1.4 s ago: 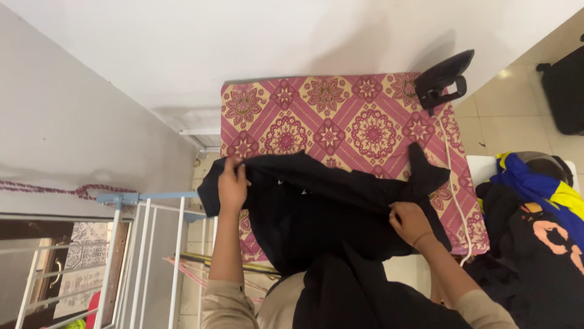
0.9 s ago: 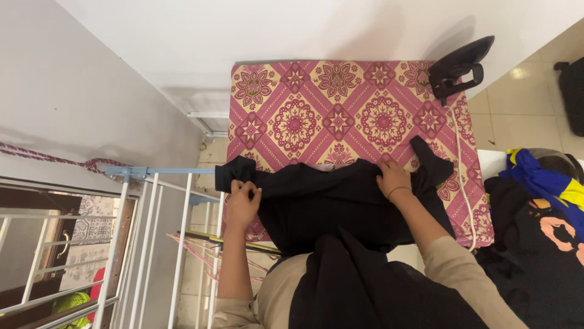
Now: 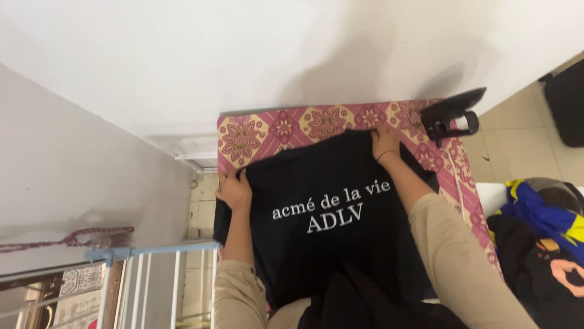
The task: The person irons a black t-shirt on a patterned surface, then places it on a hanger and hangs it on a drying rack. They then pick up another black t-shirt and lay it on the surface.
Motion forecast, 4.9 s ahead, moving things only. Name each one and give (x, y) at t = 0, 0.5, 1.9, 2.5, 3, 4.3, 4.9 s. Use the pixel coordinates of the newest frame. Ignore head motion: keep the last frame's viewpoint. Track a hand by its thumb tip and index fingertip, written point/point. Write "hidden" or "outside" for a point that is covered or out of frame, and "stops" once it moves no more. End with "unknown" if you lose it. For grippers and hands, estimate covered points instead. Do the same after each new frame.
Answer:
black t-shirt with white lettering: (330, 218) (326, 212) (340, 218) (344, 217) (341, 223) (327, 227) (326, 227)
left hand: (244, 172)/(237, 171) (273, 155)/(265, 153) (281, 249)/(261, 235) (288, 239)/(261, 232) (290, 242)/(264, 235) (271, 314)/(268, 299) (258, 326)/(246, 319)
right hand: (372, 132)/(376, 127) (345, 133)/(347, 129) (465, 156)/(473, 154) (473, 141)/(485, 142) (467, 153)/(484, 153) (429, 273)/(442, 275) (442, 280)/(459, 281)

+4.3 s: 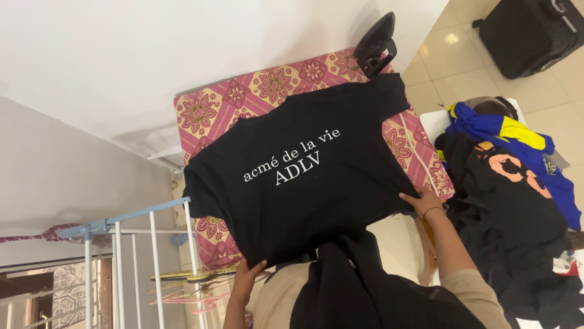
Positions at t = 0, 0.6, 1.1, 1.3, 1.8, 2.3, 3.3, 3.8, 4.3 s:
black t-shirt with white lettering: (299, 174) (299, 174) (299, 171) (298, 171) (308, 173) (308, 163) (312, 159) (328, 143) (333, 139)
left hand: (264, 262)/(260, 252) (255, 278)/(244, 276) (245, 274)/(241, 271) (244, 266)/(235, 259) (315, 191)/(299, 167) (293, 176)/(276, 158) (337, 96)/(334, 93) (366, 69)/(366, 69) (368, 66)/(363, 60)
right hand: (398, 191)/(411, 192) (409, 193)/(424, 190) (418, 193)/(428, 194) (408, 195)/(424, 187) (364, 199)/(377, 182) (407, 197)/(428, 189) (404, 114)/(394, 112) (396, 95)/(404, 97) (410, 101)/(423, 97)

